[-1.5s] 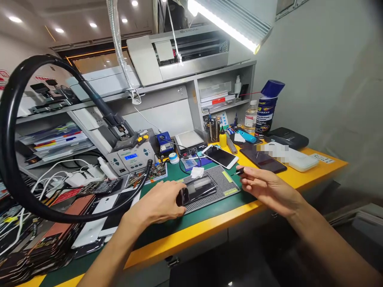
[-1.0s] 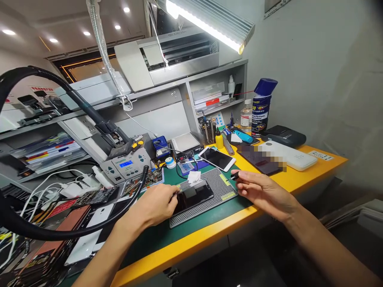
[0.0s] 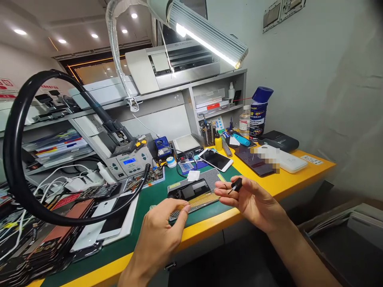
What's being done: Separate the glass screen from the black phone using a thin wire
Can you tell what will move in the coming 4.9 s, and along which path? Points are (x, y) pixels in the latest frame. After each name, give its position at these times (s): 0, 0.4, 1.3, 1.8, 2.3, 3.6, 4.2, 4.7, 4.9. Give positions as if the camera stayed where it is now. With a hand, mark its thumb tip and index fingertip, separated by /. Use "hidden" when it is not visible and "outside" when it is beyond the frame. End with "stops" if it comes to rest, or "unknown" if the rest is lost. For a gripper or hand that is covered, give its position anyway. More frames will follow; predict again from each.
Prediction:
clear glass screen panel: (194, 202) (192, 191) (175, 163) (178, 161) (178, 162) (179, 170) (180, 171) stops
black cap with thin applicator: (236, 185) (244, 187) (203, 163) (199, 159) (198, 164) (197, 165) (197, 162) (200, 155) (199, 156)
left hand: (188, 207)/(191, 208) (176, 203)/(174, 199) (181, 167)/(188, 176) (185, 162)/(182, 169) (185, 162)/(185, 171) (182, 163)/(180, 168) (182, 163)/(181, 169) (181, 162)/(181, 168) (179, 162)/(179, 168)
right hand: (242, 178)/(232, 181) (250, 182)/(236, 180) (205, 163)/(202, 159) (199, 160)/(196, 155) (198, 167)/(195, 161) (197, 168)/(194, 161) (197, 164)/(195, 158) (200, 155)/(198, 152) (200, 154)/(197, 152)

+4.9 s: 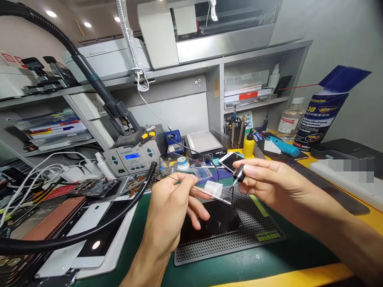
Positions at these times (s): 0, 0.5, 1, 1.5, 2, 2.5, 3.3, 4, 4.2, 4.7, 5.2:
clear glass screen panel: (202, 190) (199, 190) (206, 187) (210, 191) (201, 197) (202, 181) (197, 165) (186, 166) (182, 164) (181, 149) outside
black cap with thin applicator: (239, 173) (230, 178) (235, 175) (239, 178) (246, 186) (257, 160) (212, 201) (202, 200) (211, 191) (205, 183) (223, 172)
left hand: (199, 175)/(198, 184) (197, 173)/(197, 184) (210, 176)/(207, 187) (206, 177)/(205, 188) (175, 172)/(182, 183) (182, 184)/(189, 192) (179, 178)/(187, 181) (179, 179)/(185, 181) (176, 175)/(181, 179) (170, 172)/(182, 172) (213, 245)/(247, 268)
right hand: (242, 169)/(233, 164) (235, 170)/(226, 175) (237, 169)/(233, 175) (243, 173)/(235, 171) (251, 183)/(241, 180) (260, 148)/(247, 153) (214, 212)/(210, 194) (207, 212)/(196, 198) (210, 198)/(211, 185) (211, 180)/(204, 181) (227, 168)/(220, 167)

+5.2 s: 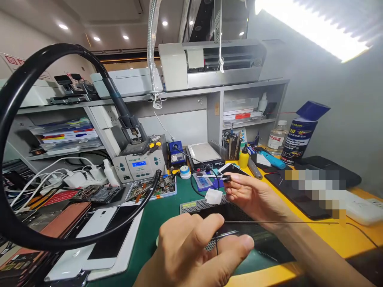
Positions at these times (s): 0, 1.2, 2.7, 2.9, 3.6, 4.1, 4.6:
clear glass screen panel: (287, 251) (266, 237) (194, 174) stops
black cap with thin applicator: (226, 179) (230, 177) (215, 200) (217, 200) (216, 199) (216, 199) (220, 197)
left hand: (223, 231)/(249, 242) (212, 226)/(227, 220) (190, 188)/(194, 187) stops
right hand: (230, 175)/(224, 175) (232, 174)/(227, 171) (219, 211)/(215, 195) (220, 210)/(216, 195) (220, 209)/(216, 195) (221, 209)/(216, 194) (224, 206)/(221, 193)

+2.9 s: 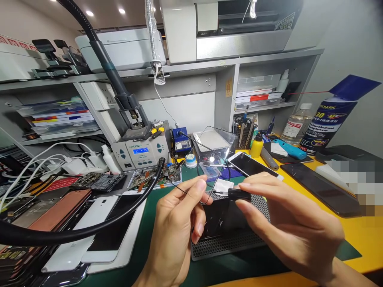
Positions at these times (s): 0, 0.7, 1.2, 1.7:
right hand: (241, 207)/(242, 190) (241, 206)/(242, 189) (242, 205)/(243, 189) (246, 202)/(250, 187)

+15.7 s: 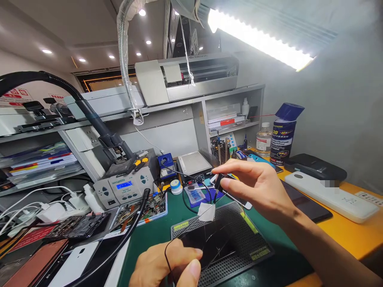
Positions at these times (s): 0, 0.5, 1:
black cap with thin applicator: (219, 182) (221, 181) (226, 162)
right hand: (219, 180)/(212, 175) (220, 179)/(214, 175) (226, 160)/(223, 154)

